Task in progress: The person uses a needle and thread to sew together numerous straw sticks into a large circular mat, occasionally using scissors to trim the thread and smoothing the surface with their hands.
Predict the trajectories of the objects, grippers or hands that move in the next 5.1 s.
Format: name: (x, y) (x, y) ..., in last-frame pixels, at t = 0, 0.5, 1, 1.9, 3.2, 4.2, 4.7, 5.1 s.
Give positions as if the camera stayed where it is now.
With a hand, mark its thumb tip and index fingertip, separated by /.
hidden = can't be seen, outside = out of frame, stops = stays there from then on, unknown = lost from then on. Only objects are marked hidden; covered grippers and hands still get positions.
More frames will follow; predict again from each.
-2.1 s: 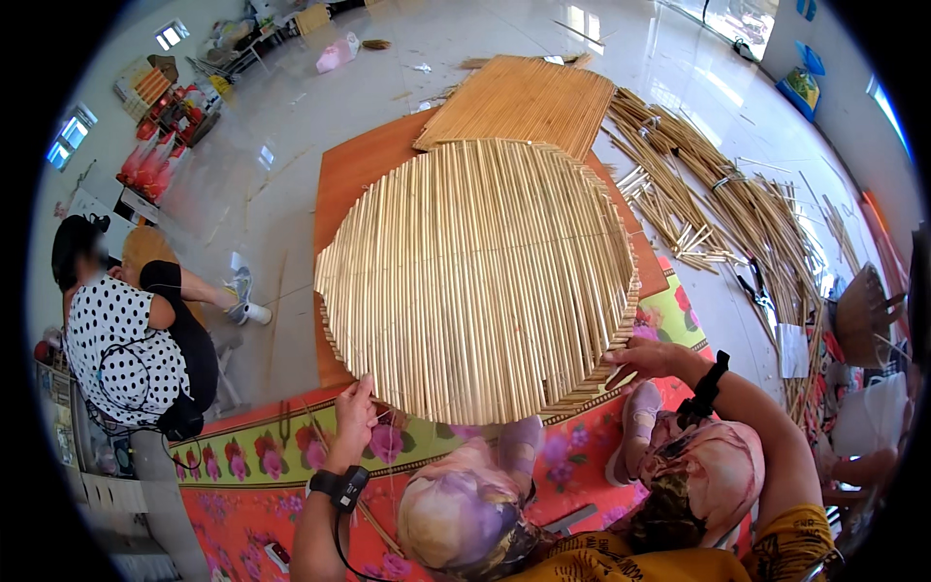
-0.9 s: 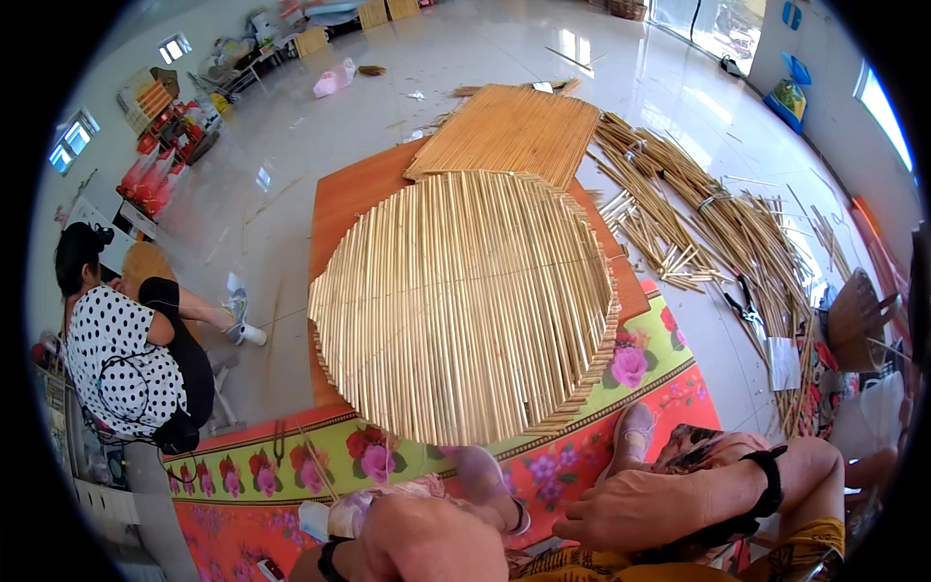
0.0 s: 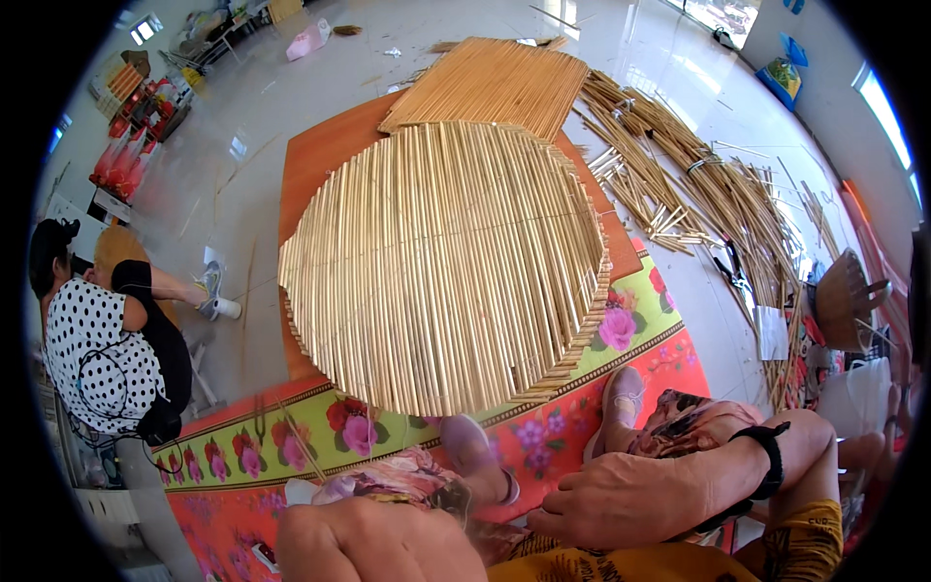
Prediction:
left hand: outside (572, 474)/(586, 467) (585, 444)/(594, 442) (579, 408)/(593, 409) (479, 348)/(450, 287) (552, 312)/(466, 250) (500, 303)/(528, 303) (508, 232)/(525, 238)
right hand: (575, 526)/(556, 513) (571, 315)/(549, 265) (552, 326)/(535, 270) (549, 309)/(537, 267) (493, 349)/(490, 336) (579, 257)/(557, 256) (583, 209)/(553, 221) (559, 170)/(533, 170)

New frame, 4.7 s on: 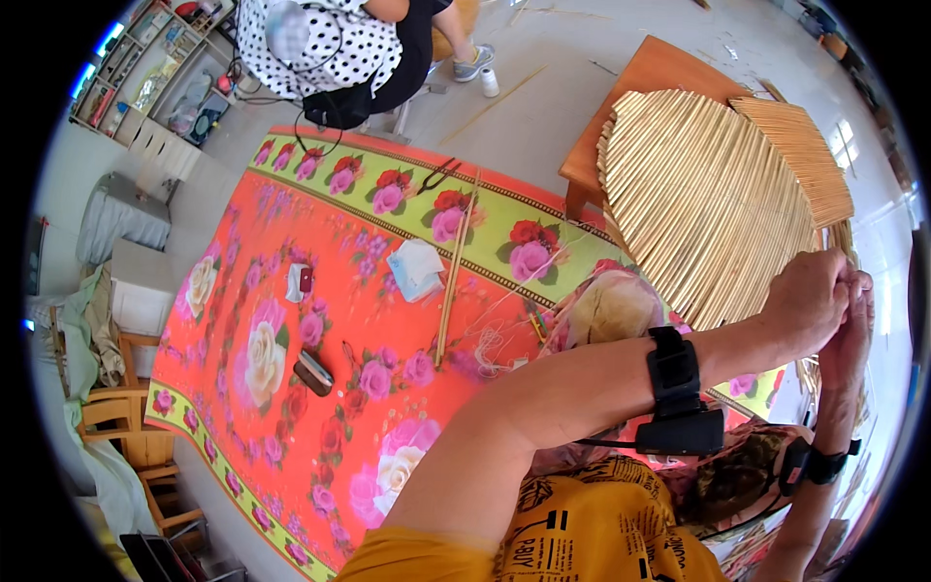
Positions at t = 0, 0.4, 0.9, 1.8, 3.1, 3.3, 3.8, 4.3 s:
tangled white thread: (490, 346) (490, 346) (490, 346) (490, 346) (486, 327) (490, 323) (481, 367) (487, 362)
left hand: (837, 279)/(840, 292) (842, 257)/(840, 267) (839, 251)/(841, 270) (396, 336)/(390, 329) (485, 339)/(482, 339) (473, 329)/(474, 335) (431, 408)/(428, 410) (457, 350)/(452, 344)
right hand: (860, 284)/(847, 274) (853, 257)/(843, 243) (857, 268)/(848, 261) (829, 313)/(822, 317) (815, 304)/(808, 312) (816, 306)/(809, 313) (809, 305)/(803, 317) (806, 304)/(802, 315)

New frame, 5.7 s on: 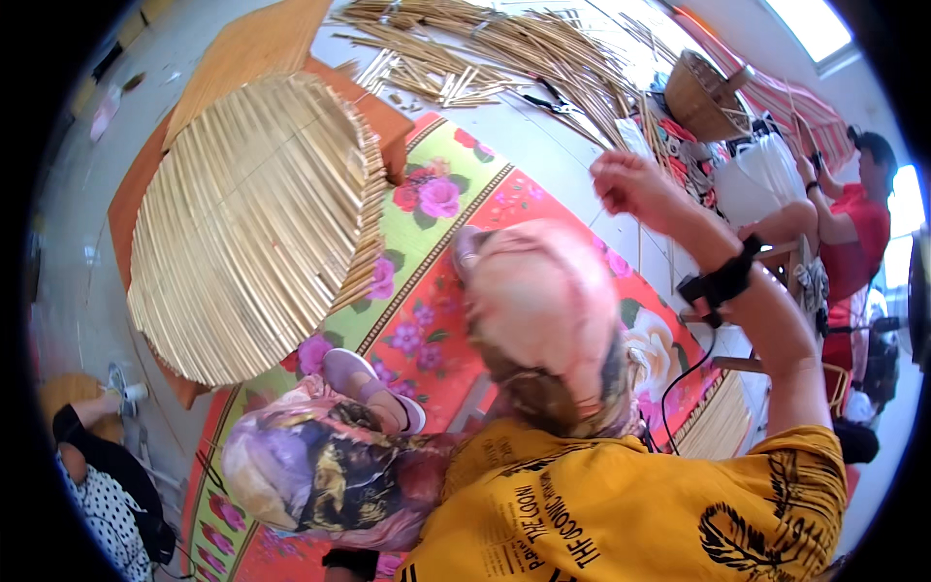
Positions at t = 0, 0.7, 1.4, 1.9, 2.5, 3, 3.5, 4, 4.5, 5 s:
length of white thread: hidden hidden (444, 128) (294, 234) (305, 221) (311, 215) (325, 213) (314, 232) (296, 286) (341, 226)
left hand: (340, 454)/(328, 436) (168, 372)/(167, 352) (355, 227)/(359, 157) (257, 315)/(281, 312) (262, 339)/(287, 337) (256, 349)/(280, 350) (255, 354)/(276, 358) (253, 354)/(274, 347) (293, 306)/(311, 306) (265, 341)/(284, 346)
right hand: (594, 167)/(595, 175) (490, 260)/(493, 254) (469, 117)/(480, 131) (284, 144)/(307, 170) (362, 90)/(365, 105) (385, 79)/(391, 91) (425, 68)/(431, 74) (437, 57)/(442, 67) (284, 259)/(304, 270) (422, 92)/(432, 99)

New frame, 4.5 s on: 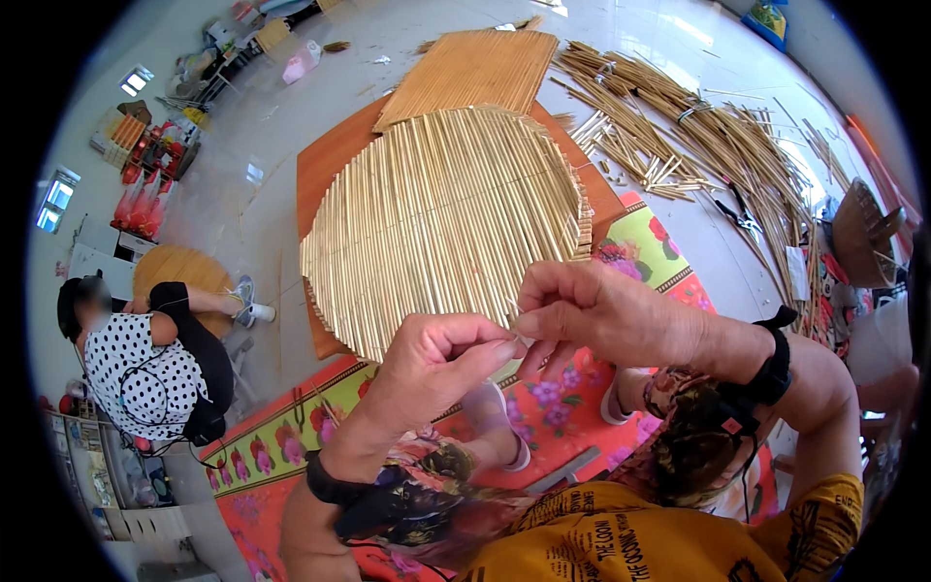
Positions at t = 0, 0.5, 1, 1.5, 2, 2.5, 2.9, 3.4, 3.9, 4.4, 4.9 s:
length of white thread: (516, 336) (560, 298) (564, 271) (576, 331) (537, 299) (525, 302) (541, 336) (553, 372) (578, 383) (555, 340) (561, 341)
left hand: (507, 351)/(517, 355) (467, 366)/(479, 376) (361, 321)/(377, 333) (567, 339)/(568, 354) (460, 318)/(470, 326) (432, 313)/(440, 323) (524, 339)/(528, 341) (544, 382)/(545, 377) (504, 283)/(517, 248) (534, 289)/(547, 245) (534, 293)/(545, 247)
right hand: (521, 314)/(529, 327) (648, 199)/(654, 208) (759, 216)/(761, 223) (584, 305)/(587, 321) (624, 265)/(633, 272) (633, 273)/(643, 279) (553, 326)/(558, 338) (568, 380)/(568, 381) (551, 530)/(549, 515) (546, 458)/(547, 433) (556, 465)/(556, 438)

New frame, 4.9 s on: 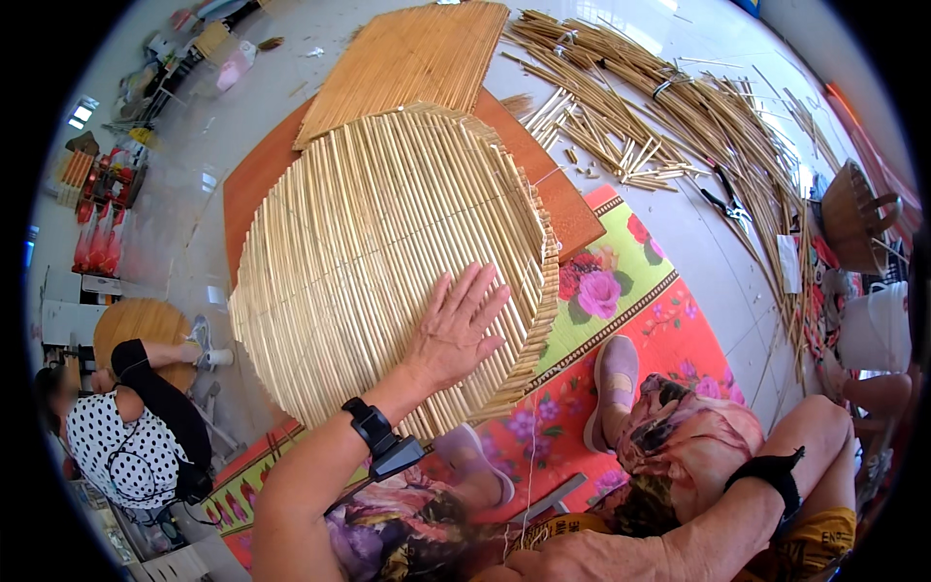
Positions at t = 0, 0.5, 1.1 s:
length of white thread: (529, 480) (519, 491) (509, 486)
left hand: (499, 342)/(509, 287) (507, 320)/(505, 276) (511, 318)/(500, 264)

